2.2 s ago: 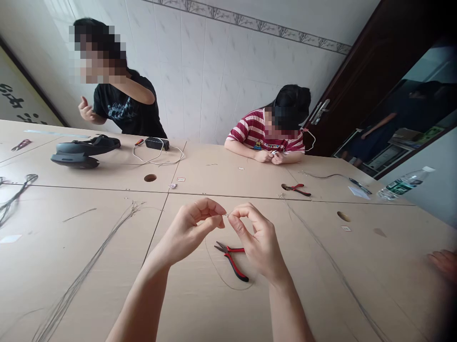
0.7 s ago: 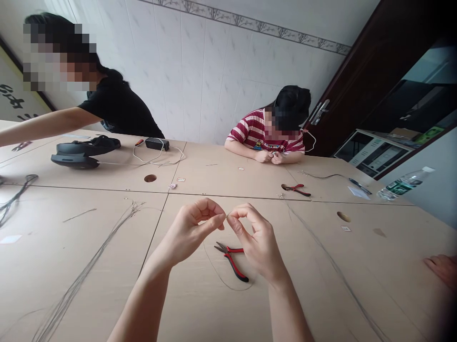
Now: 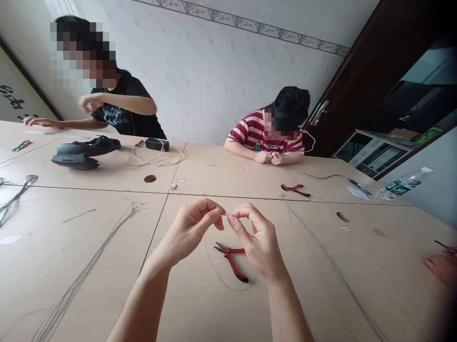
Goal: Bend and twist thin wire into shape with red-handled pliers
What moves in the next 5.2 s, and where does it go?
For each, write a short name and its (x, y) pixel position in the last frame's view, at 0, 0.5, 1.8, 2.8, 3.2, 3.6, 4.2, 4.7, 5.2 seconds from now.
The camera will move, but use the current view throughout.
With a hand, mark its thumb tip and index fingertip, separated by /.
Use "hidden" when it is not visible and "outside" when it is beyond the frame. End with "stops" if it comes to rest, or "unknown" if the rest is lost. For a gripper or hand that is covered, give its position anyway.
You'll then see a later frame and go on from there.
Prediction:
single thin wire strand: (209, 255) (208, 255) (223, 227) (185, 208) (234, 222) (239, 223) (267, 213) (251, 234) (256, 251)
left hand: (221, 209)/(223, 221) (222, 211)/(223, 222) (237, 239)/(237, 269) (71, 188)/(77, 175) (120, 180)/(147, 169) (178, 181)/(197, 182) (218, 197)/(233, 204) (238, 231)/(249, 264) (259, 260)/(257, 305)
right hand: (232, 217)/(232, 225) (231, 217)/(231, 224) (246, 211)/(245, 215) (241, 217)/(240, 222) (243, 228)/(241, 233) (250, 228)/(248, 233) (271, 218)/(267, 220) (275, 205)/(271, 209) (271, 203)/(267, 207)

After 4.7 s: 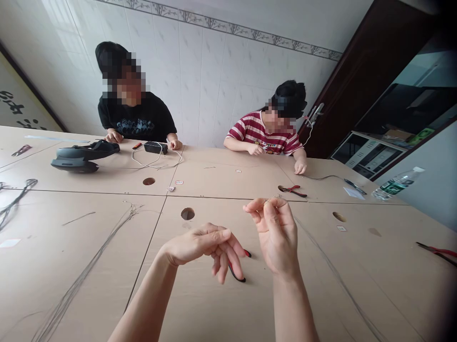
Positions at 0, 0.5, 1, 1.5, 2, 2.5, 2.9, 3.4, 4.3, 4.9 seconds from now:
single thin wire strand: (246, 233) (251, 248) (203, 206) (200, 223) (221, 217) (229, 218) (230, 219) (240, 238) (212, 208) (222, 216)
left hand: (234, 230)/(245, 261) (253, 257)/(251, 300) (185, 205)/(185, 233) (153, 184)/(173, 176) (220, 203)/(226, 221) (229, 211)/(226, 243) (229, 211)/(230, 249) (242, 240)/(241, 271) (152, 196)/(182, 193) (214, 202)/(230, 208)
right hand: (268, 205)/(265, 208) (265, 203)/(262, 207) (248, 205)/(245, 211) (228, 216)/(225, 222) (229, 219)/(226, 225) (238, 213)/(236, 221) (243, 211)/(240, 218) (242, 212)/(240, 218) (239, 217)/(236, 219) (232, 221)/(228, 227)

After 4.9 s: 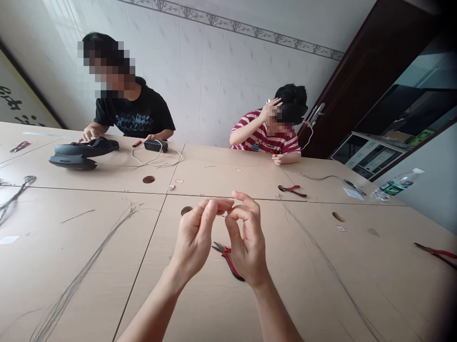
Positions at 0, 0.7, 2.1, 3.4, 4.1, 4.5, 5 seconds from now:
single thin wire strand: (223, 215) (220, 219) (225, 198) (208, 210) (203, 221) (223, 226) (241, 242)
left hand: (214, 201)/(231, 207) (212, 215)/(217, 233) (201, 200)/(214, 210) (171, 207)/(181, 248) (180, 187)/(198, 183) (222, 205)/(233, 220) (241, 241)/(239, 278)
right hand: (232, 220)/(228, 226) (227, 221)/(226, 227) (238, 218)/(234, 223) (246, 214)/(243, 217) (234, 230)/(232, 238) (247, 227)/(245, 232) (260, 213)/(257, 216)

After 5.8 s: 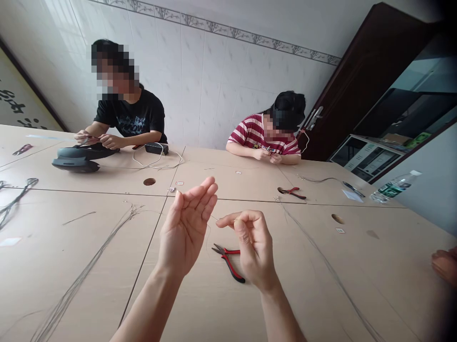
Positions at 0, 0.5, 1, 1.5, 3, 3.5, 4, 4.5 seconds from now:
single thin wire strand: (213, 220) (212, 222) (225, 216) (228, 216) (227, 218) stops
left hand: (181, 191)/(204, 190) (206, 197)/(226, 203) (220, 206)/(232, 220) (222, 207)/(226, 227) (220, 217)/(220, 224) (217, 218)/(218, 226) stops
right hand: (239, 223)/(235, 226) (228, 227)/(225, 231) (236, 221)/(231, 226) (237, 220)/(233, 224) (235, 220)/(232, 224) (233, 221)/(229, 225) stops

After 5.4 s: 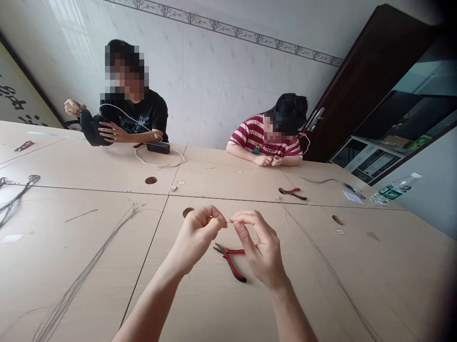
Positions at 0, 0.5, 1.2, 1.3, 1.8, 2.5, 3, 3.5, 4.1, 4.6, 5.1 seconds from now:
red-and-black-handled pliers: (228, 255) (228, 255) (228, 255) (228, 255) (228, 255) (233, 248) (228, 232) (228, 226) (228, 223) stops
single thin wire strand: (228, 221) (227, 220) (231, 219) (231, 219) (222, 214) (220, 213) (215, 212) (216, 209) (218, 211) stops
left hand: (222, 220)/(221, 229) (223, 217)/(220, 227) (224, 219)/(223, 230) (224, 219)/(223, 230) (214, 214)/(216, 222) (213, 213)/(213, 220) (210, 209)/(210, 217) (211, 208)/(211, 219) (217, 212)/(216, 221) stops
right hand: (239, 224)/(233, 224) (234, 224)/(229, 227) (240, 223)/(236, 224) (240, 221)/(236, 223) (234, 260)/(238, 238) (235, 252)/(233, 247) (230, 248)/(228, 227) (228, 243)/(227, 222) (229, 239)/(230, 220) (229, 235)/(228, 222) (231, 235)/(227, 226)

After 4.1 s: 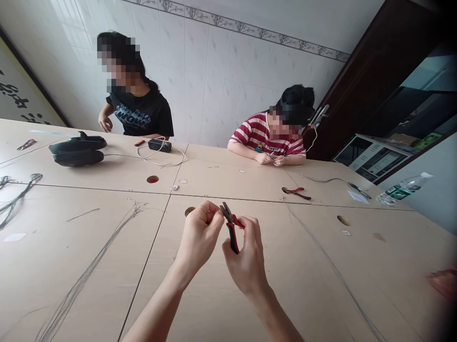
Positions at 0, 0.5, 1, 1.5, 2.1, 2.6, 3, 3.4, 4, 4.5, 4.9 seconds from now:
red-and-black-handled pliers: (233, 225) (233, 222) (236, 222) (241, 221) (245, 224) (246, 222) (246, 222) (246, 221) (245, 218) (232, 219) (230, 220)
left hand: (221, 213)/(220, 222) (220, 213)/(220, 223) (221, 212)/(222, 223) (230, 216)/(228, 229) (227, 216)/(204, 228) (227, 216)/(206, 228) (226, 217)/(205, 227) (226, 216)/(205, 227) (218, 209)/(213, 224) (216, 209)/(220, 211) (218, 210)/(215, 218)
right hand: (233, 241)/(234, 221) (233, 237)/(232, 224) (235, 237)/(231, 227) (238, 235)/(234, 223) (238, 236)/(235, 225) (240, 234)/(237, 224) (240, 234)/(238, 224) (241, 234)/(239, 223) (239, 233)/(236, 222) (231, 234)/(227, 220) (229, 235)/(226, 221)

